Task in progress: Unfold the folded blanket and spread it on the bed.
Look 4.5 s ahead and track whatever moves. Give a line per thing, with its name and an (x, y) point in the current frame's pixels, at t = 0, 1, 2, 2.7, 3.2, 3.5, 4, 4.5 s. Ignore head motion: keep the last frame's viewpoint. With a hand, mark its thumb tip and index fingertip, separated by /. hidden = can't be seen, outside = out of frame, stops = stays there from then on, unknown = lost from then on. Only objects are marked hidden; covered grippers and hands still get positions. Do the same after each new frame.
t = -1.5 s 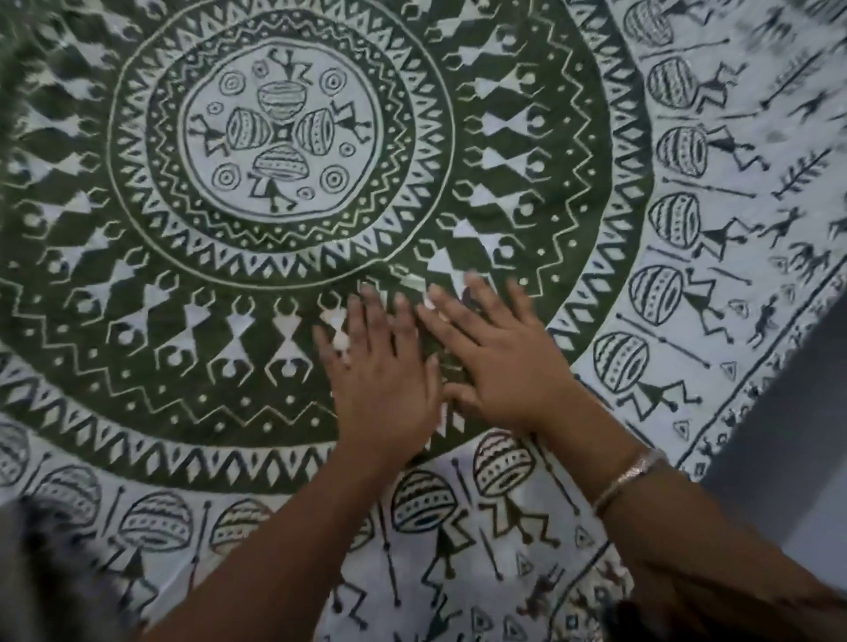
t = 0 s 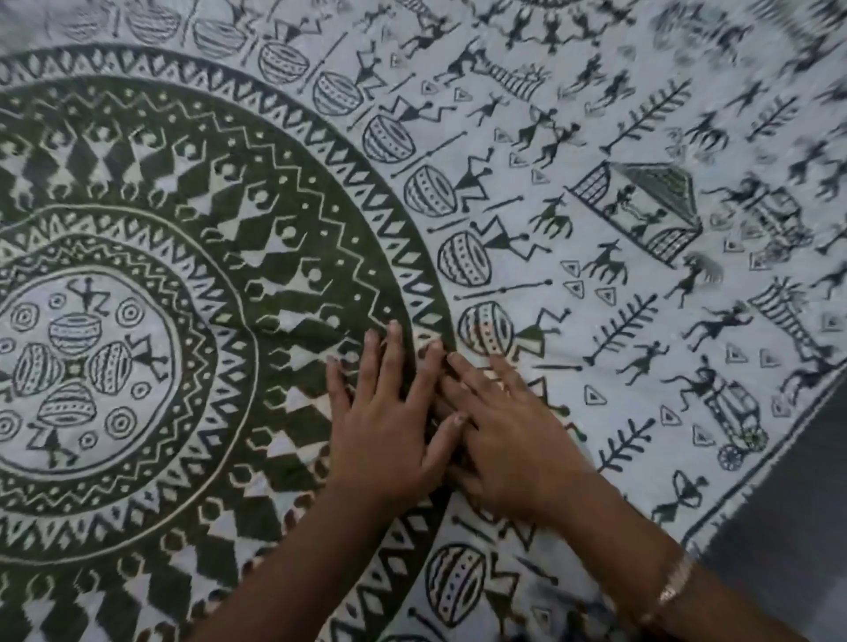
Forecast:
left hand: (460, 403)/(433, 341) (676, 262)/(610, 207) (831, 74)/(764, 32) outside outside outside outside outside
right hand: (438, 460)/(422, 382) (614, 284)/(613, 224) (731, 159)/(718, 98) outside/(833, 28) outside outside outside outside

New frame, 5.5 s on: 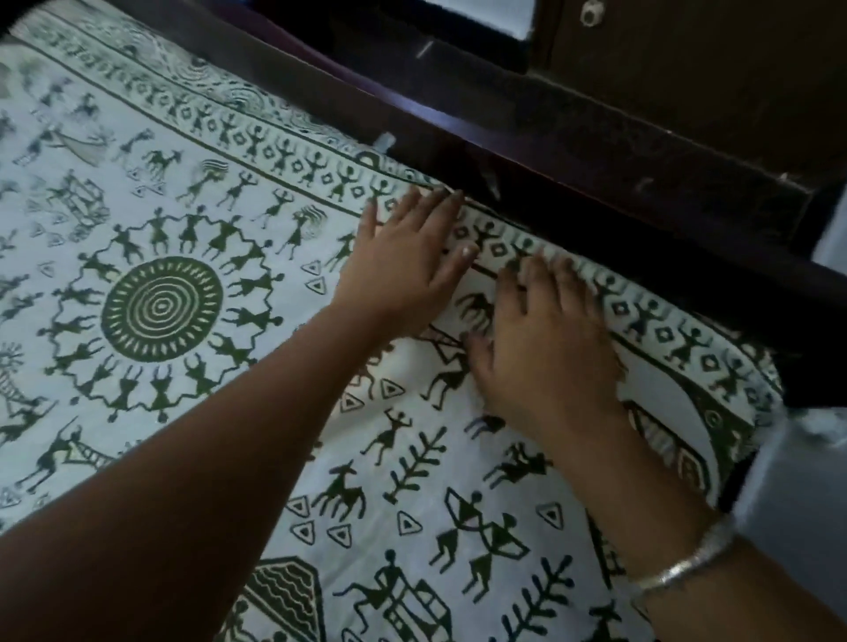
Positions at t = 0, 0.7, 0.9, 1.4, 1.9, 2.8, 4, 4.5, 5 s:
left hand: (470, 242)/(455, 186) (291, 177)/(271, 128) (280, 177)/(254, 115) (218, 165)/(184, 111) (168, 98)/(123, 58) (46, 204)/(17, 196) outside outside outside
right hand: (476, 329)/(510, 272) (282, 237)/(298, 178) (277, 204)/(292, 119) (221, 190)/(266, 109) (194, 138)/(188, 74) (49, 185)/outside outside outside outside

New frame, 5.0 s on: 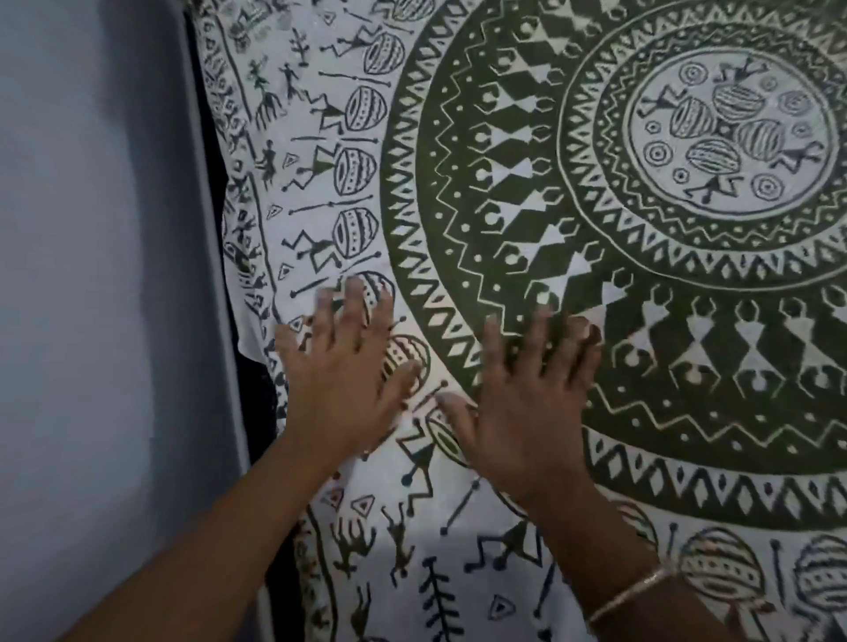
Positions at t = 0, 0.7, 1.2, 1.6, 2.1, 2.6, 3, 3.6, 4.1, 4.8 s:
left hand: (414, 355)/(384, 293) (310, 182)/(291, 137) (319, 105)/(316, 50) (279, 20)/outside (272, 5)/outside outside outside outside outside outside
right hand: (445, 382)/(501, 314) (376, 203)/(436, 154) (347, 130)/(391, 60) (262, 70)/(297, 12) (261, 21)/outside (259, 1)/outside outside outside outside outside

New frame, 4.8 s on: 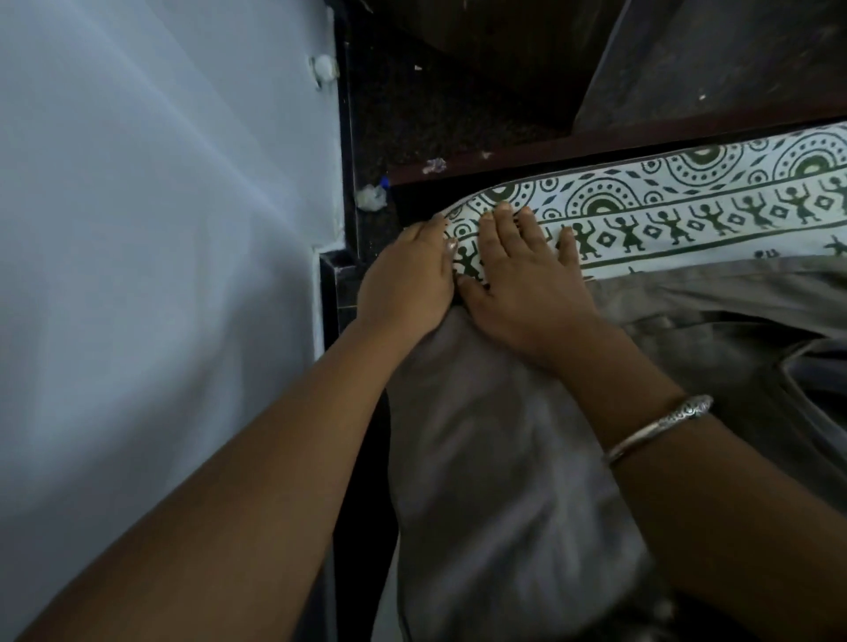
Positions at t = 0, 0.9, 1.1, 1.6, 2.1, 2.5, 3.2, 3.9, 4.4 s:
grey blanket: (582, 443) (715, 524) (757, 548) (739, 533) (718, 525) (776, 525) outside outside outside
left hand: (448, 238)/(443, 212) outside outside outside outside outside outside outside outside
right hand: (459, 267)/(487, 206) (822, 454)/outside outside outside outside outside outside outside unknown

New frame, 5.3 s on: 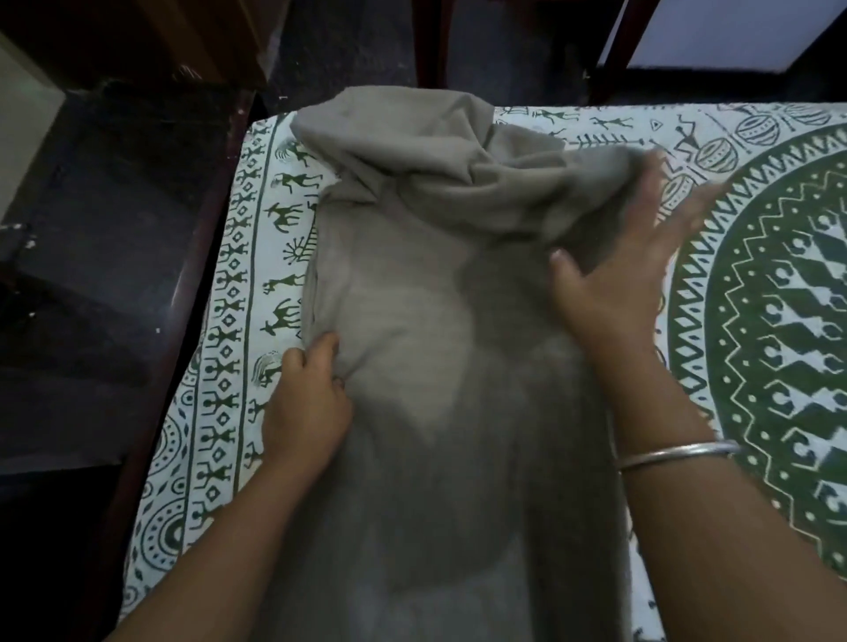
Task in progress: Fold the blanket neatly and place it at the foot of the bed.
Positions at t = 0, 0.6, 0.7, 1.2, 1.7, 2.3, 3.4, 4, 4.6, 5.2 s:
grey blanket: (463, 371) (443, 481) (446, 517) (448, 528) (431, 360) (418, 329) stops
left hand: (337, 378)/(332, 333) (312, 626)/(256, 550) outside outside (268, 505)/(267, 419) outside outside outside outside outside
right hand: (561, 254)/(652, 160) (559, 608)/(625, 548) outside/(662, 617) outside (600, 566)/(619, 427) outside/(443, 611) outside outside outside outside

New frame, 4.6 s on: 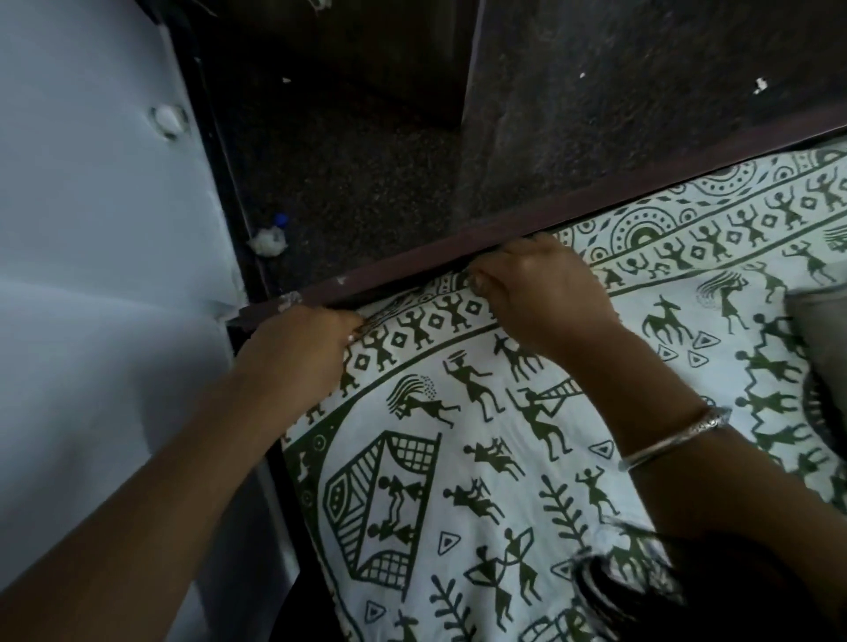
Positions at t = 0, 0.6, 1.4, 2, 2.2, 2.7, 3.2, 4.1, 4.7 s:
left hand: (349, 333)/(371, 327) (442, 354)/(421, 287) (643, 332)/(599, 230) (504, 472)/(502, 373) (444, 517)/(440, 403) (383, 507)/(361, 402) outside/(721, 606) outside/(732, 609) outside
right hand: (476, 270)/(474, 276) (440, 325)/(442, 265) (610, 243)/(634, 217) (530, 360)/(572, 300) (503, 434)/(575, 378) (374, 497)/(407, 416) (701, 616)/(791, 585) outside/(740, 598) outside

